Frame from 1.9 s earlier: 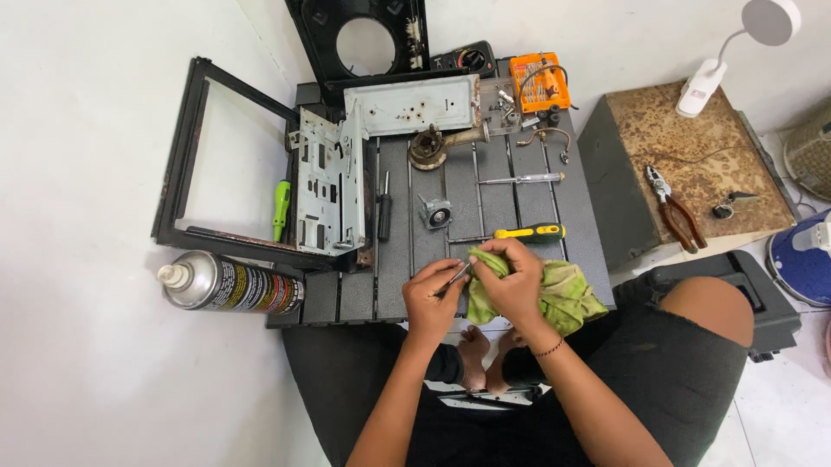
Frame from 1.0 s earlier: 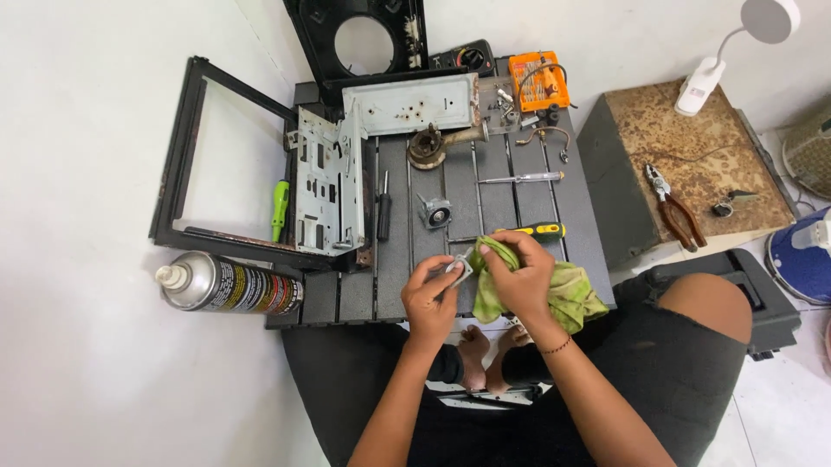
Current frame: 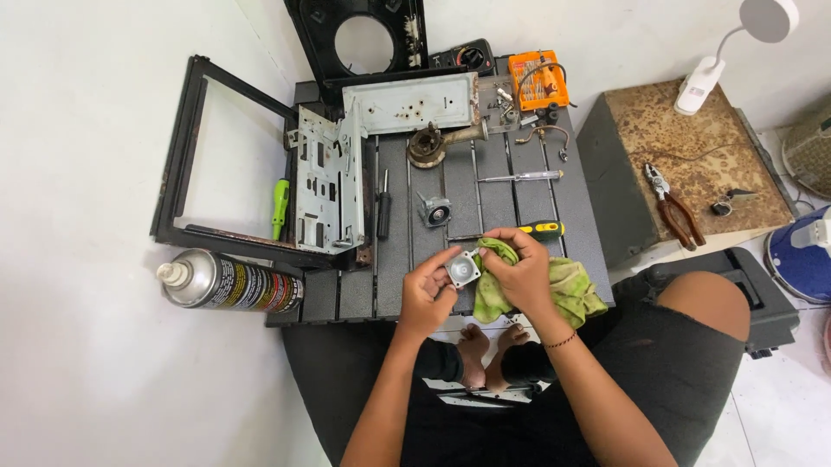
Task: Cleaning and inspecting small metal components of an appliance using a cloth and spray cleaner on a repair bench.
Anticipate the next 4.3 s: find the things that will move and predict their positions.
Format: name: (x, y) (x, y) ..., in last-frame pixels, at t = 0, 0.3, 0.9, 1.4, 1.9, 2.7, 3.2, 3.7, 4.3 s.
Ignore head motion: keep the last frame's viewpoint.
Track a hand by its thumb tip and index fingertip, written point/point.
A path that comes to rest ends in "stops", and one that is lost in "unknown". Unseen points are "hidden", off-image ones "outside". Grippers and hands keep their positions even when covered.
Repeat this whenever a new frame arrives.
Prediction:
small square silver metal valve cover: (461, 270) (458, 275) (456, 274) (451, 273) (451, 273) (460, 292) (460, 293) (478, 320) (467, 313)
green cleaning cloth: (545, 285) (544, 286) (544, 288) (546, 286) (543, 287) (528, 280) stops
left hand: (458, 285)/(460, 247) (462, 274)/(457, 258) (456, 270)/(459, 264) (454, 270)/(455, 261) (453, 270)/(456, 261) (463, 287)/(460, 275) (472, 304)/(478, 293) (488, 332)/(491, 317) (464, 319)/(478, 316)
right hand: (483, 248)/(487, 234) (481, 244)/(487, 229) (465, 254)/(467, 245) (484, 241)/(484, 234) (471, 251)/(474, 241) (470, 272)/(468, 268) (484, 291)/(484, 282) (502, 324)/(494, 313) (495, 330)/(494, 277)

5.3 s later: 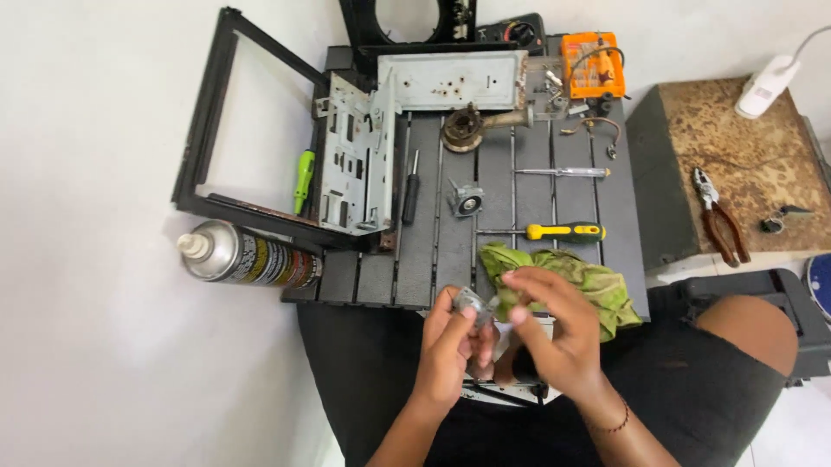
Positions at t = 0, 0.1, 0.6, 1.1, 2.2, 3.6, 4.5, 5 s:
small square silver metal valve cover: (471, 306) (451, 304) (432, 291) (419, 283) hidden (443, 248) stops
yellow and black spray cleaner can: (252, 257) (252, 257) (252, 257) (250, 262) (539, 202) (756, 255) (633, 284) (713, 214)
left hand: (475, 308)/(474, 314) (474, 309)/(453, 314) (461, 300)/(455, 307) (438, 279)/(428, 287) (451, 260)/(448, 245) stops
right hand: (511, 310)/(504, 281) (506, 281)/(498, 262) (289, 262)/(289, 213) (228, 291)/(219, 223) (578, 193)/(602, 129) outside/(816, 220) (654, 231)/(644, 220) (818, 204)/(776, 159)

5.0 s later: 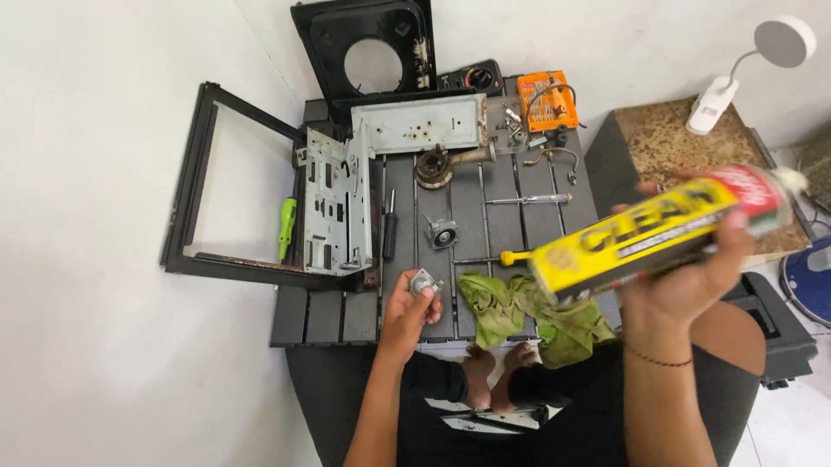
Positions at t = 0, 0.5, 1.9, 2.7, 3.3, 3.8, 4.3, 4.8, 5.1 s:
small square silver metal valve cover: (423, 283) (471, 252) (494, 257) (492, 259) (490, 260) (467, 254) stops
yellow and black spray cleaner can: (660, 233) (571, 307) (551, 323) (550, 324) (551, 324) (674, 285) (528, 328) (515, 317) (515, 318)
left hand: (431, 289)/(430, 280) (489, 262)/(487, 253) (513, 270)/(510, 253) (513, 275)/(509, 260) (509, 271)/(507, 258) (474, 255)/(473, 251) (464, 249)/(458, 249) (461, 241)/(459, 251) (470, 247)/(470, 252)
right hand: (738, 222)/(704, 182) (556, 301)/(615, 221) (522, 326)/(538, 263) (523, 322)/(536, 259) (523, 325)/(538, 259) (704, 266)/(801, 221) (529, 311)/(569, 239) (484, 314)/(501, 260) (484, 313)/(498, 257)

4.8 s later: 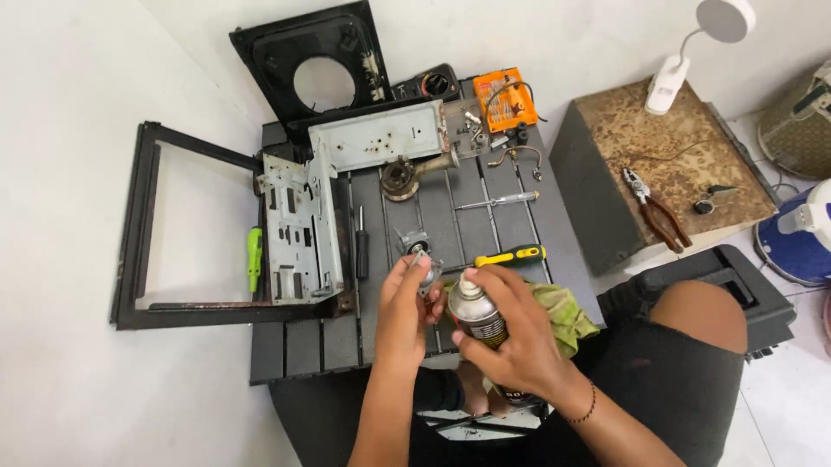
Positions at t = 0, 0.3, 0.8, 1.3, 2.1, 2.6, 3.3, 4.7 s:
small square silver metal valve cover: (427, 270) (431, 272) (430, 274) (430, 273) (424, 270) (394, 272) (393, 279) (396, 282)
yellow and black spray cleaner can: (488, 332) (490, 332) (491, 335) (499, 340) (506, 330) (314, 383) (197, 357) (204, 354)
left hand: (427, 259)/(427, 268) (437, 263)/(439, 267) (438, 266)/(439, 269) (443, 275)/(438, 279) (439, 275)/(433, 271) (411, 274)/(396, 262) (409, 277)/(398, 274) (411, 283)/(402, 281)
right hand: (458, 332)/(467, 275) (458, 330)/(464, 272) (459, 333)/(460, 272) (465, 333)/(468, 271) (470, 329)/(478, 256) (289, 455)/(299, 323) (166, 407)/(153, 340) (264, 442)/(263, 410)

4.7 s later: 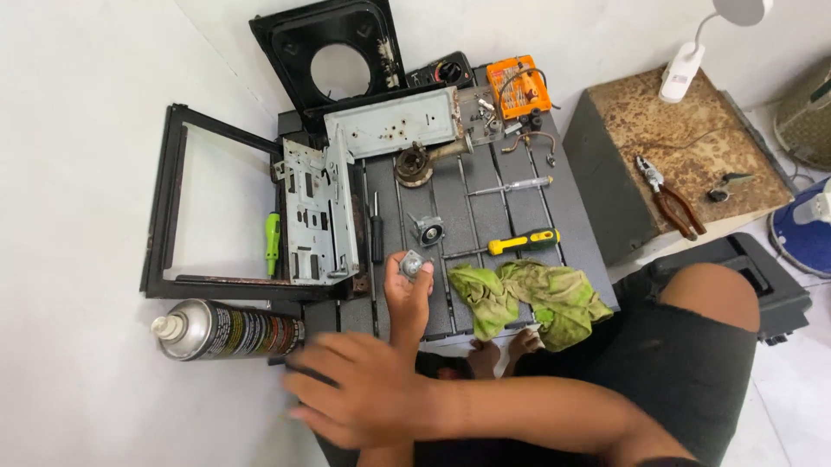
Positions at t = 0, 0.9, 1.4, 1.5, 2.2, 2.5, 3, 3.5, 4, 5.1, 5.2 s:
small square silver metal valve cover: (412, 265) (435, 278) (441, 277) (443, 279) (446, 278) (444, 279) (448, 283) (456, 284) (453, 283) stops
left hand: (427, 265)/(418, 263) (449, 284)/(443, 272) (457, 284)/(450, 274) (459, 283)/(452, 274) (459, 281)/(457, 275) (459, 280)/(455, 276) (461, 286)/(458, 280) (465, 289)/(467, 282) (465, 289)/(463, 284) (463, 286)/(462, 278) (457, 288)/(457, 280)
right hand: (289, 408)/(287, 380) (476, 279)/(470, 272) (466, 283)/(460, 269) (466, 283)/(461, 274) (474, 270)/(468, 272) (466, 278)/(465, 270) (474, 280)/(464, 278) (480, 287)/(482, 285) (481, 282)/(469, 282) (481, 274)/(476, 274) (489, 268)/(483, 270)

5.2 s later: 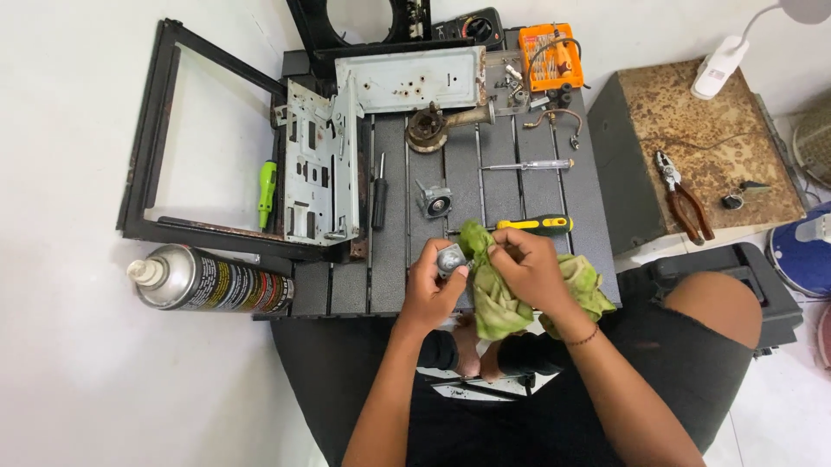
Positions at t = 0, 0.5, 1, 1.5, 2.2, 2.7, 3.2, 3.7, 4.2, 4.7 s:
small square silver metal valve cover: (451, 259) (460, 267) (462, 265) (464, 266) (442, 259) (444, 252) (443, 244) (440, 248) (441, 244) (446, 250)
left hand: (460, 267)/(460, 259) (473, 274)/(473, 267) (475, 276)/(472, 267) (483, 277)/(474, 266) (456, 261)/(450, 252) (473, 265)/(456, 250) (448, 253)/(451, 238) (443, 250)/(451, 230) (459, 263)/(442, 221) (449, 255)/(455, 226)
right hand: (494, 250)/(487, 252) (485, 272)/(482, 279) (500, 256)/(487, 269) (479, 263)/(475, 259) (457, 267)/(459, 247) (474, 243)/(465, 235) (494, 235)/(491, 222) (457, 255)/(453, 239) (457, 257)/(454, 248) (462, 251)/(452, 239)

